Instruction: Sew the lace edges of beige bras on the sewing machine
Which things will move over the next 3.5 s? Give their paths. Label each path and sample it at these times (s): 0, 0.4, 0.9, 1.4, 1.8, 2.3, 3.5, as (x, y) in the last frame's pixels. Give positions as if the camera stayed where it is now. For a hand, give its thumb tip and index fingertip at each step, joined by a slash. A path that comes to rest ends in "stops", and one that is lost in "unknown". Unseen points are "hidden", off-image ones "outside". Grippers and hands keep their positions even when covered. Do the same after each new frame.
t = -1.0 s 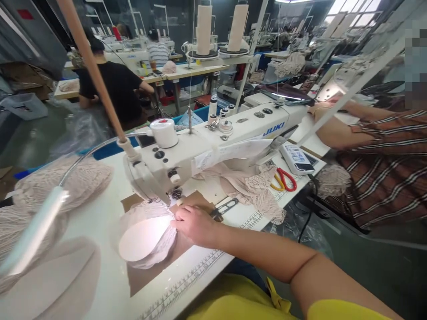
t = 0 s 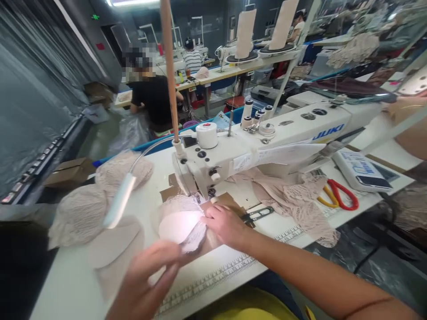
beige lace bra cup: (181, 224) (183, 219) (181, 214) (178, 210) (178, 215) (200, 251) (191, 242)
left hand: (191, 247)/(197, 235) (197, 218)/(203, 210) (197, 211)/(203, 205) (192, 208)/(198, 202) (183, 219)/(189, 206) (197, 239)/(201, 225) (189, 223)/(199, 206)
right hand: (212, 222)/(205, 223) (210, 215)/(201, 214) (213, 213)/(202, 211) (217, 214)/(202, 212) (213, 213)/(203, 213) stops

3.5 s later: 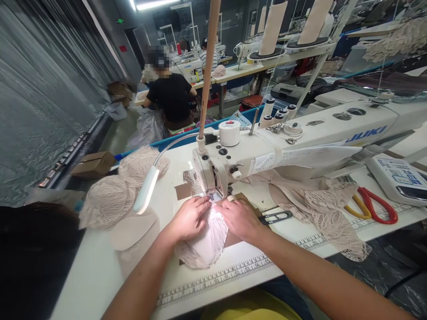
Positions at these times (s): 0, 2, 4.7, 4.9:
beige lace bra cup: (204, 236) (202, 216) (217, 218) (217, 218)
left hand: (202, 219)/(212, 203) (213, 233)/(214, 223) (262, 210)/(244, 184) (240, 261)/(240, 237)
right hand: (225, 212)/(216, 209) (222, 220)/(217, 215) (258, 233)/(255, 222) (256, 235)/(253, 228)

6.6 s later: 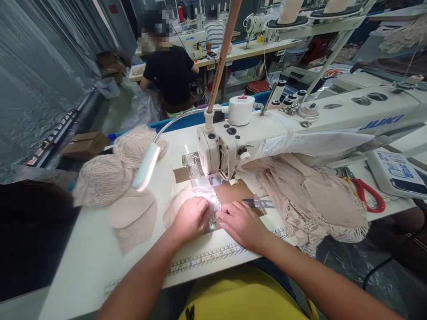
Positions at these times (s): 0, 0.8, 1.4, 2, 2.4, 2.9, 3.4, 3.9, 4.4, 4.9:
beige lace bra cup: (192, 206) (192, 208) (193, 205) (191, 208) (191, 207) (191, 208) (192, 207) (188, 195) (186, 187) (185, 183)
left hand: (209, 208)/(206, 216) (214, 215)/(218, 210) (217, 216)/(222, 212) (210, 204)/(217, 194) (211, 204)/(216, 195) (213, 204)/(217, 195) (208, 204)/(215, 194) (200, 193)/(211, 183) (205, 195)/(215, 190) (202, 189)/(210, 186)
right hand: (223, 222)/(219, 217) (226, 222)/(221, 220) (229, 216)/(222, 215) (231, 212)/(223, 212) (232, 211)/(222, 211) (230, 211)/(222, 210) (229, 210)/(222, 209) (222, 198)/(219, 200) (222, 196)/(214, 193) (222, 193)/(211, 190)

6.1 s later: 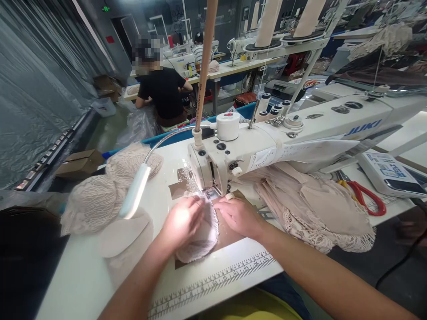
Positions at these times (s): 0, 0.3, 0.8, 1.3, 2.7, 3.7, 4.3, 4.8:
beige lace bra cup: (197, 231) (195, 228) (195, 231) (195, 228) (191, 222) (193, 223) (193, 219) (192, 217)
left hand: (201, 212)/(205, 203) (175, 216)/(169, 227) (197, 219)/(196, 213) (197, 218)/(197, 212) (180, 207)/(171, 194) (209, 218)/(213, 208) (205, 214)/(208, 203) (189, 210)/(186, 202)
right hand: (222, 207)/(213, 210) (215, 236)/(218, 234) (218, 225)/(222, 229) (223, 214)/(221, 219) (222, 225)/(216, 226) (220, 210)/(214, 210) (220, 212)/(215, 214) (214, 222)/(219, 226)

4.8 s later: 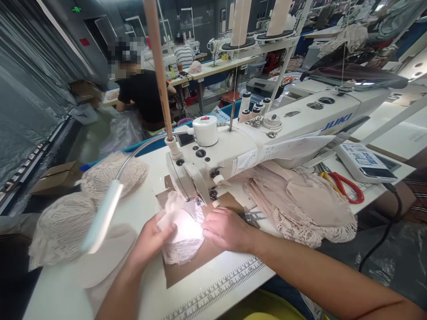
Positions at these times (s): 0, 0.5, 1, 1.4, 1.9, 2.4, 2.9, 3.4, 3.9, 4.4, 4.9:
beige lace bra cup: (181, 228) (183, 230) (180, 227) (181, 226) (181, 223) (179, 219) (178, 217) (178, 216) (175, 214) stops
left hand: (178, 222)/(176, 212) (181, 225)/(179, 227) (195, 226)/(202, 218) (191, 228)/(202, 215) (192, 226)/(200, 209) (192, 223)/(201, 210) (193, 223)/(201, 212) (193, 220)/(201, 210) (197, 227)/(199, 212) (195, 225)/(202, 214) (194, 228)/(200, 217)
right hand: (205, 231)/(211, 234) (205, 234)/(205, 231) (206, 234)/(205, 233) (209, 217)/(201, 217) (210, 214)/(201, 210) (210, 214)/(202, 211) (210, 216)/(202, 215) (211, 215)/(200, 210) (211, 213)/(201, 209) (210, 217)/(203, 216) (211, 214)/(204, 214)

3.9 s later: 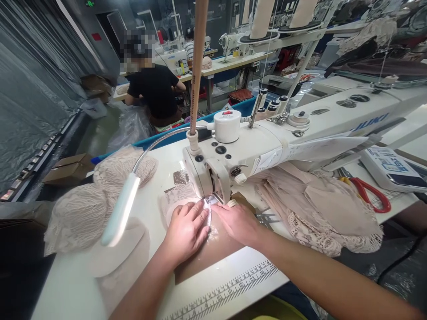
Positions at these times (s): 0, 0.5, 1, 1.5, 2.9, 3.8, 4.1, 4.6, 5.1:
left hand: (207, 225)/(209, 211) (205, 223)/(212, 213) (204, 226)/(210, 216) (203, 231)/(207, 227) (197, 224)/(209, 212) (199, 223)/(210, 214) (200, 224)/(210, 212) (200, 221)/(207, 211) (204, 224)/(211, 217)
right hand: (221, 213)/(211, 208) (221, 216)/(213, 215) (222, 214)/(214, 212) (221, 222)/(212, 223) (223, 218)/(215, 220) (225, 222)/(213, 222) (225, 221)/(215, 223) (224, 214)/(212, 211) (226, 221)/(214, 221)

